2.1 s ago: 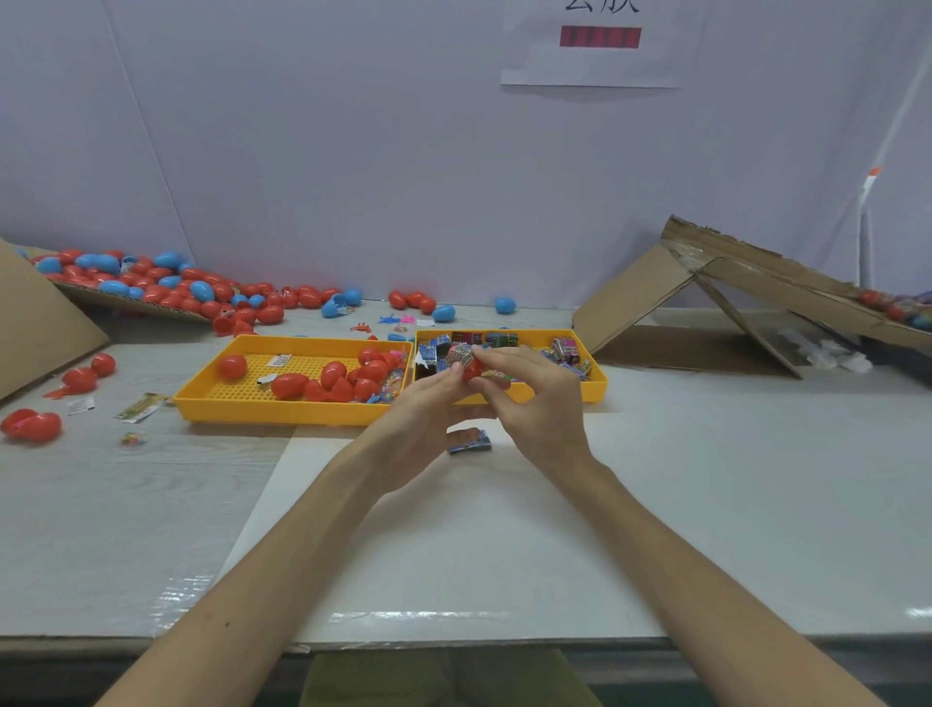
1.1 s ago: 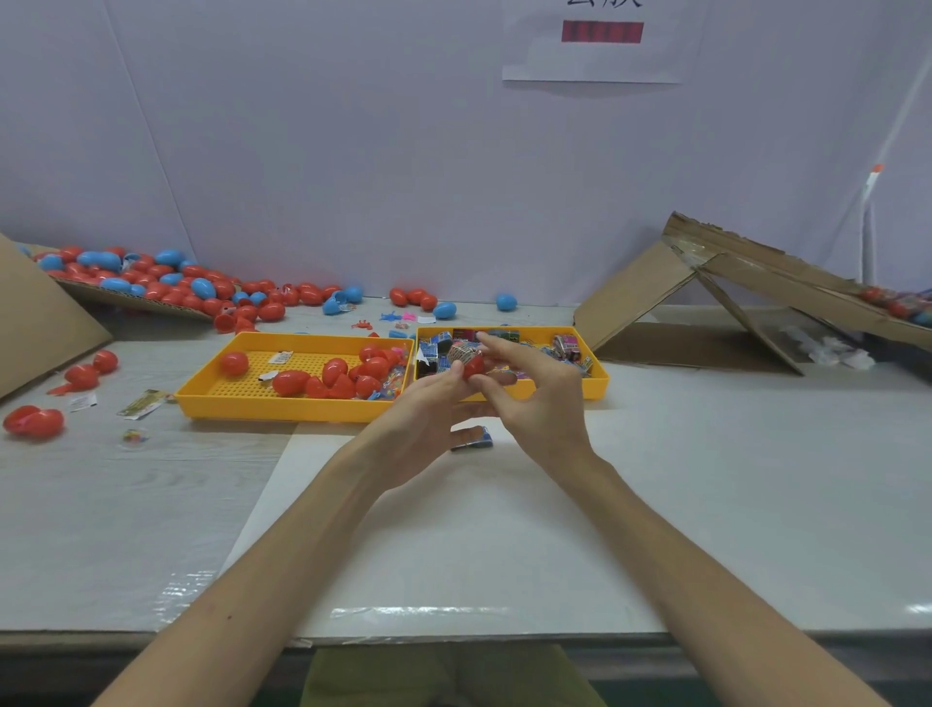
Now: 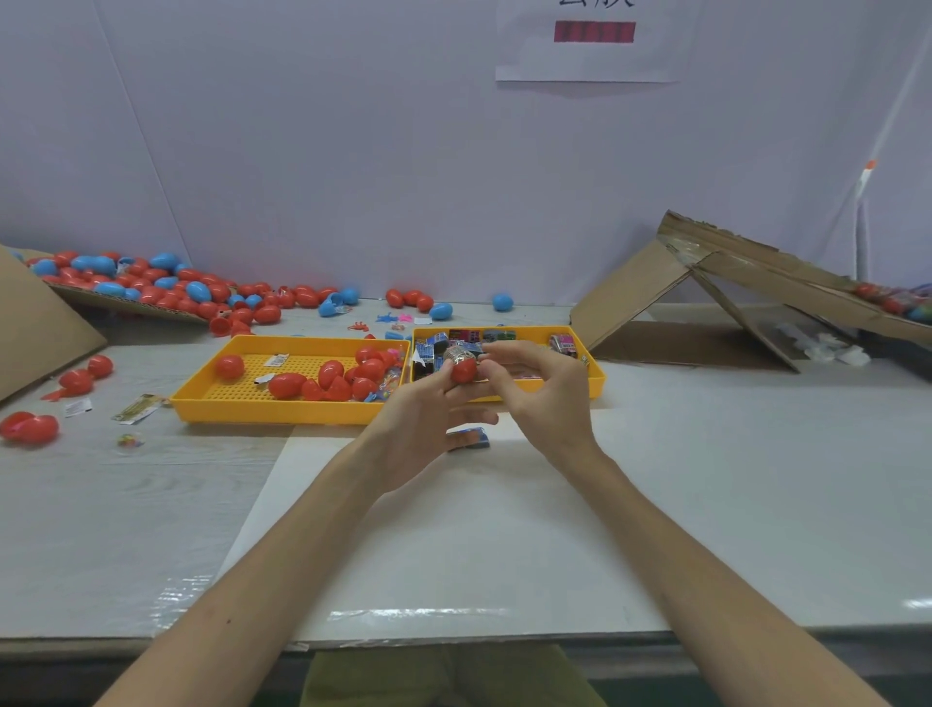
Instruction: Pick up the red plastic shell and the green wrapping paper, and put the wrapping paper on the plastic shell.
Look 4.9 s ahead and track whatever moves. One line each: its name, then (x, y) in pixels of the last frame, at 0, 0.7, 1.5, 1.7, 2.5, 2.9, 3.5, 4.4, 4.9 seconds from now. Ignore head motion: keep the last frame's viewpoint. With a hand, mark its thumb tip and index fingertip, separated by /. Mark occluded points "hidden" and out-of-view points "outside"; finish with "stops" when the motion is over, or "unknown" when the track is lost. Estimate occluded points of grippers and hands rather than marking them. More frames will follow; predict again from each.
red plastic egg shell: (465, 370) (471, 376) (472, 380) (472, 380) (463, 366) (461, 369) (463, 365) (502, 342) (801, 266)
green wrapping paper: (459, 354) (467, 361) (471, 371) (472, 373) (461, 357) (464, 357) (474, 366) (505, 348) (801, 265)
left hand: (459, 358)/(500, 371) (470, 363)/(494, 388) (484, 383)/(478, 354) (485, 382)/(480, 355) (464, 373)/(458, 356) (468, 373)/(464, 341) (458, 364)/(459, 358) (390, 356)/(395, 341) (345, 381)/(349, 362)
right hand: (485, 362)/(483, 345) (490, 366)/(486, 367) (489, 374)/(489, 375) (487, 376)/(491, 378) (468, 374)/(472, 350) (478, 373)/(474, 348) (472, 378)/(469, 347) (510, 344)/(507, 340) (577, 301)/(562, 299)

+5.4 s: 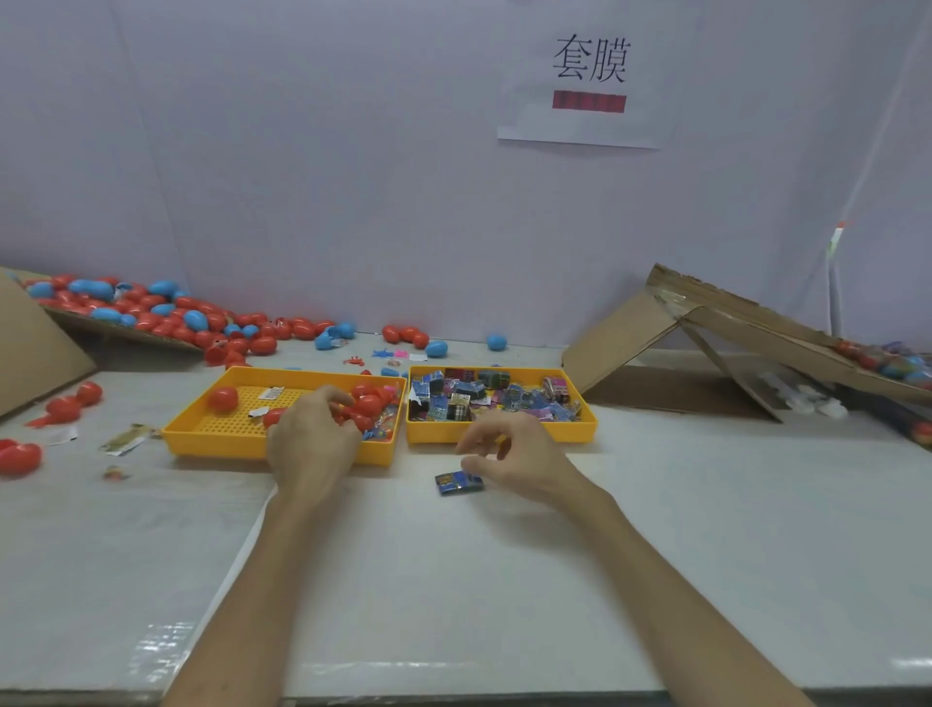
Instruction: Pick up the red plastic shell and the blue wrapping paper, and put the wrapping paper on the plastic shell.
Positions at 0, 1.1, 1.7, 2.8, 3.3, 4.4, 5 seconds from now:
red plastic egg shell: (275, 418) hidden hidden hidden (424, 446) (446, 464) (450, 466)
blue wrapping paper: (459, 481) (447, 465) hidden (471, 449) (472, 446) (480, 437) (492, 435)
small stack of colorful wrappers: (460, 485) (447, 470) hidden (459, 472) stops
left hand: (350, 417)/(349, 396) (295, 420)/(288, 398) (447, 450)/(455, 461) (443, 450)/(460, 426) (462, 445)/(471, 449) (477, 427)/(484, 447) (485, 426)/(487, 452)
right hand: (462, 460)/(457, 454) (468, 456)/(454, 456) (465, 469)/(459, 469) (481, 439)/(478, 440) (476, 432)/(469, 426) (480, 420)/(481, 425) (489, 408)/(496, 428)

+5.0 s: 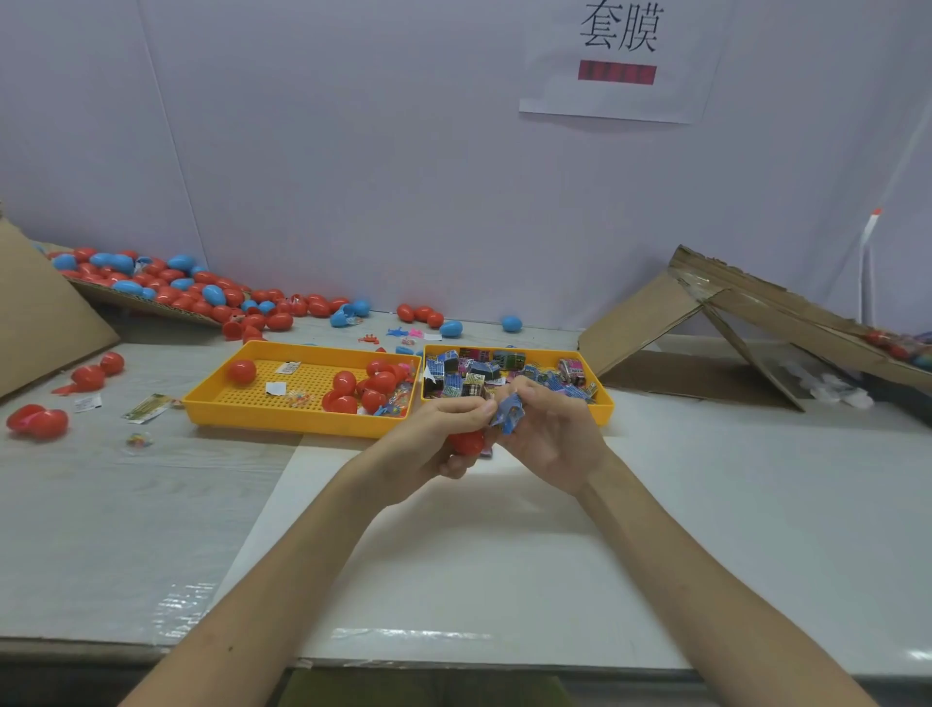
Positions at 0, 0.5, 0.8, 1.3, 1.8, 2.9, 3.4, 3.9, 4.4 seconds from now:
red plastic egg shell: (466, 442) (456, 427) (457, 430) (449, 424) (444, 397) (465, 395) stops
blue wrapping paper: (508, 413) (495, 394) (493, 391) (474, 404) (471, 391) (487, 388) (492, 386) (489, 386) (484, 386)
left hand: (501, 404)/(503, 429) (484, 377)/(486, 401) (492, 394)/(491, 402) (459, 393)/(475, 390) (442, 390)/(468, 373) (468, 387)/(477, 366) (478, 394)/(486, 373) (476, 393)/(477, 371) (485, 412)/(476, 378)
right hand: (506, 385)/(513, 406) (500, 386)/(502, 395) (495, 391)/(495, 398) (485, 403)/(468, 401) (489, 396)/(474, 380) (497, 398)/(493, 385) (503, 391)/(493, 381) (505, 379)/(501, 367) (492, 388)/(491, 383)

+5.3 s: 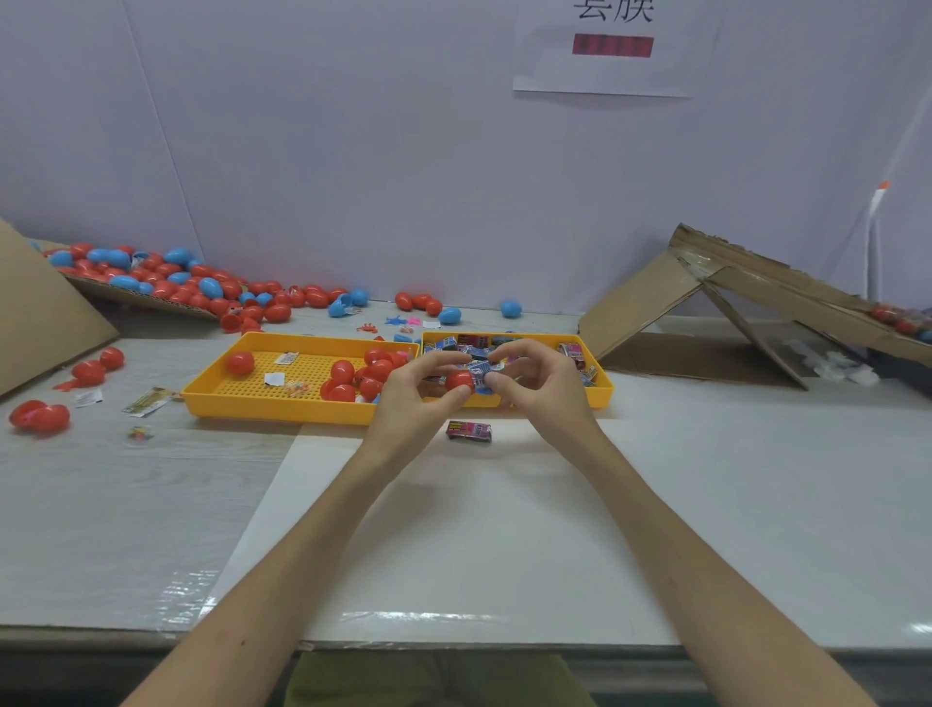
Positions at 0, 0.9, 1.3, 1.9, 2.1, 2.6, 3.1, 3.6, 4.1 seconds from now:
red plastic egg shell: (462, 383) (478, 397) (474, 394) (468, 396) (470, 396) (461, 384) stops
left hand: (474, 380)/(473, 352) (477, 391)/(483, 386) (474, 383)/(486, 371) (471, 382)/(480, 377) (472, 383)/(477, 376) (477, 386)/(470, 364) stops
right hand: (484, 374)/(490, 356) (502, 374)/(496, 357) (507, 371)/(496, 356) (512, 369)/(492, 355) (503, 372)/(491, 358) (485, 377)/(485, 360) (483, 378)/(484, 374) (478, 383)/(479, 381) (476, 385)/(479, 384)

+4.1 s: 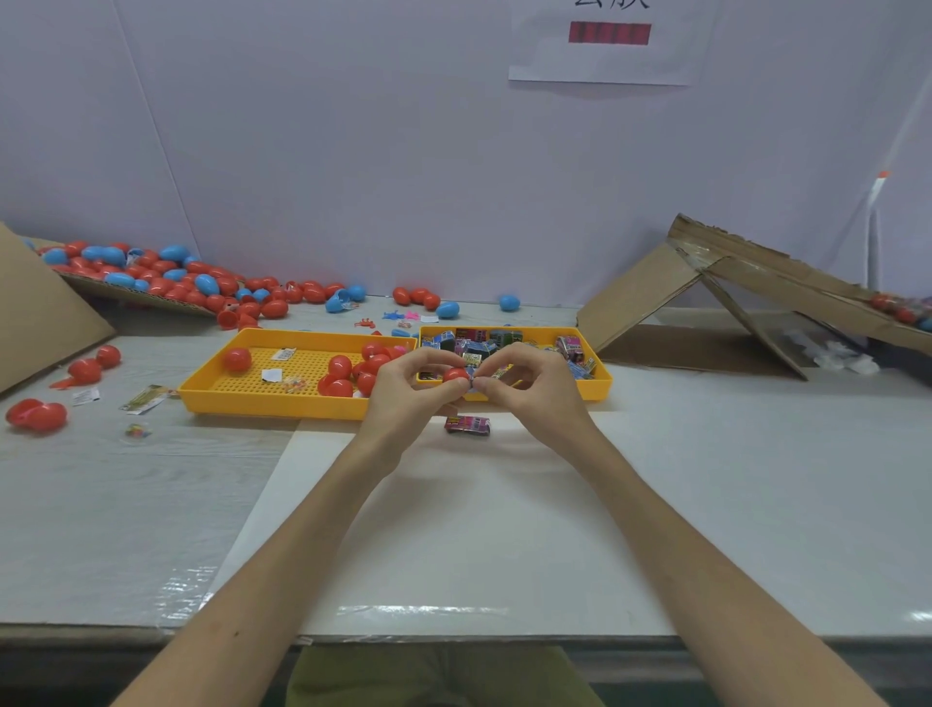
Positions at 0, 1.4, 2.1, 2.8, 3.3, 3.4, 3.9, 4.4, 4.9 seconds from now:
red plastic egg shell: (457, 379) (457, 381) (463, 370) stops
blue wrapping paper: (472, 376) (471, 375) (458, 352) stops
left hand: (471, 377)/(468, 360) (474, 379)/(471, 359) (460, 367)/(456, 361) (452, 356)/(470, 359) (455, 358)/(476, 355) (457, 361)/(476, 356) (455, 348)/(484, 352) stops
right hand: (474, 378)/(476, 377) (472, 380)/(474, 377) (459, 386)/(470, 354) (469, 376)/(469, 343) (474, 376)/(477, 340) (475, 377)/(478, 343) (471, 375)/(467, 337) stops

